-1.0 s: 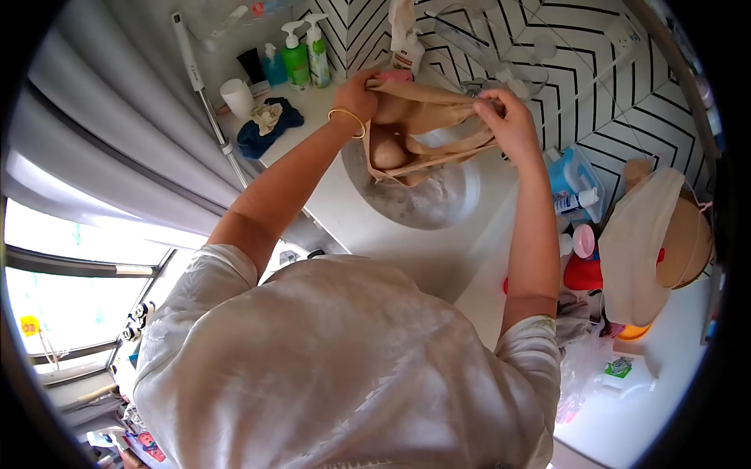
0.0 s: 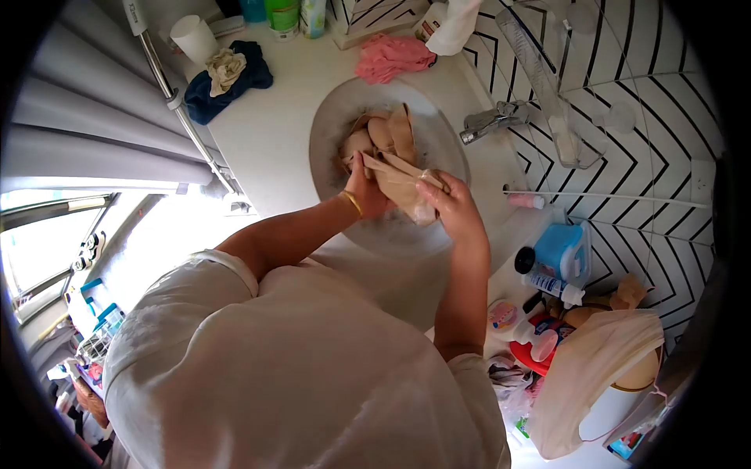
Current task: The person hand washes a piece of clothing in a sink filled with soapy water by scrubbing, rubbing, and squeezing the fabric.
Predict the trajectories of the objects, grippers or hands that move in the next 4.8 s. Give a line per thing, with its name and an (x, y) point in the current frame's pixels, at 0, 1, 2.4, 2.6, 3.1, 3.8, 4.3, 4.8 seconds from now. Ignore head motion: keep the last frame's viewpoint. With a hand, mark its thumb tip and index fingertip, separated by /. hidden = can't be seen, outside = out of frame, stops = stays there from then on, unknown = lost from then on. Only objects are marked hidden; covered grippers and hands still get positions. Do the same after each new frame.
beige padded bra: (388, 158) (364, 135) (372, 160) (363, 157) (372, 163) (368, 173) (380, 156) (367, 151)
left hand: (361, 148)/(404, 167) (376, 148)/(390, 148) (385, 149)/(392, 156) (367, 151)/(376, 160) (383, 154)/(389, 151) (381, 176)/(371, 179) (373, 139)/(388, 152) (386, 168)/(385, 165)
right hand: (419, 183)/(415, 181) (374, 153)/(377, 160) (408, 161)/(401, 166) (380, 183)/(382, 181) (386, 153)/(386, 161) (385, 172)/(393, 169) (357, 173)/(370, 153) (367, 159)/(374, 163)

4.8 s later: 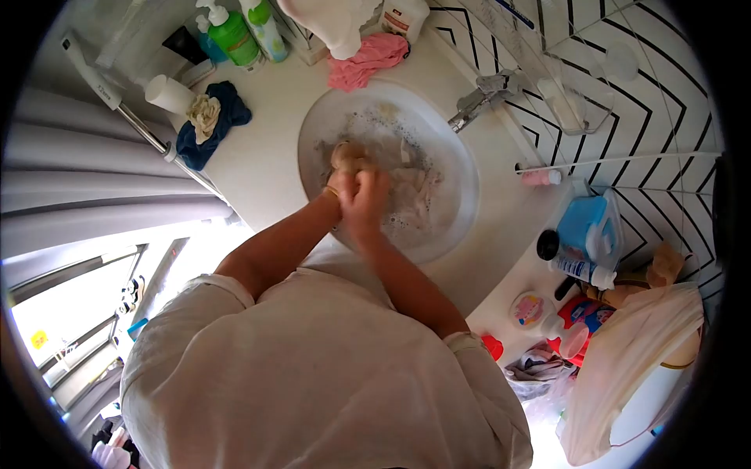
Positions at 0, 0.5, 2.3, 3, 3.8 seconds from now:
beige padded bra: (353, 163) (363, 177) (364, 179) (409, 166) (405, 147)
left hand: (378, 176)/(379, 172) (369, 164)/(367, 169) (379, 173)/(384, 164) (418, 129)/(416, 116) (402, 122)/(415, 135)
right hand: (351, 173)/(360, 175) (383, 182)/(392, 177) (372, 169)/(380, 164) (436, 153)/(435, 152) (388, 145)/(394, 141)

